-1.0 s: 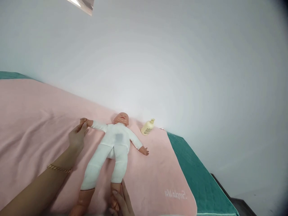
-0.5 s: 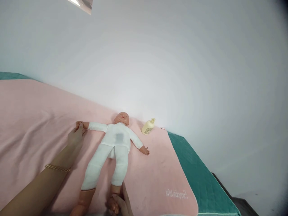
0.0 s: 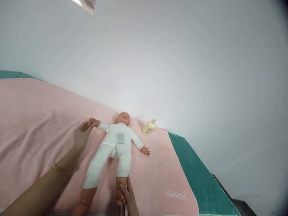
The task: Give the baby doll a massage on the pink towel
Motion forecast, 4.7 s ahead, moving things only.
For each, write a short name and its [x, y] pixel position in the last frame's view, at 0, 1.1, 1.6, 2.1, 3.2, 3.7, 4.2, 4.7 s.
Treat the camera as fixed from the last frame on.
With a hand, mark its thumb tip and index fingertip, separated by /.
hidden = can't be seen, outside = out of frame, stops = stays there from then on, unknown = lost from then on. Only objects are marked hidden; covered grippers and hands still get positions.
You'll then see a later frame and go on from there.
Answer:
left hand: [94, 123]/[93, 122] [108, 132]/[109, 129] [87, 123]/[89, 123] [84, 126]/[86, 123] [112, 136]/[113, 131] [93, 123]/[94, 121] unknown
right hand: [121, 198]/[120, 185] [123, 175]/[121, 164] [118, 203]/[116, 191] [113, 202]/[113, 189] [125, 166]/[126, 155] [125, 183]/[127, 169] unknown

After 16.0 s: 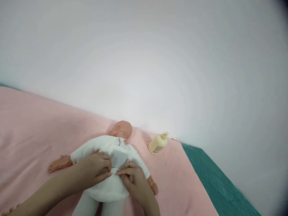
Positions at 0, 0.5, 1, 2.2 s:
left hand: [109, 172]/[108, 177] [116, 156]/[117, 155] [118, 159]/[118, 154] [114, 156]/[119, 144]
right hand: [123, 177]/[112, 176] [129, 158]/[124, 153] [124, 144]/[119, 153] [123, 146]/[118, 147]

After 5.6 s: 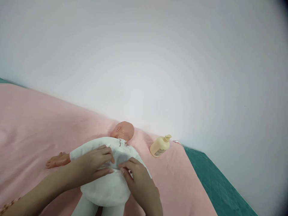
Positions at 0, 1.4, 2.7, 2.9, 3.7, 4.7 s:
right hand: [125, 169]/[115, 170] [122, 152]/[119, 147] [117, 198]/[104, 205] [117, 195]/[104, 203] [122, 184]/[108, 192] [125, 158]/[119, 156]

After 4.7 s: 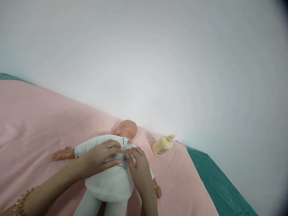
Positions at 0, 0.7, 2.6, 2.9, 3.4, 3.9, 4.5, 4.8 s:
left hand: [118, 161]/[123, 156] [119, 155]/[121, 150] [111, 189]/[115, 191] [110, 187]/[114, 190] [110, 182]/[117, 180] [117, 161]/[124, 158] [117, 158]/[123, 153] [118, 154]/[123, 149]
right hand: [128, 156]/[123, 154] [127, 151]/[122, 150] [120, 186]/[109, 194] [121, 183]/[112, 193] [124, 175]/[112, 181] [128, 158]/[122, 160] [126, 154]/[121, 152] [129, 150]/[124, 149]

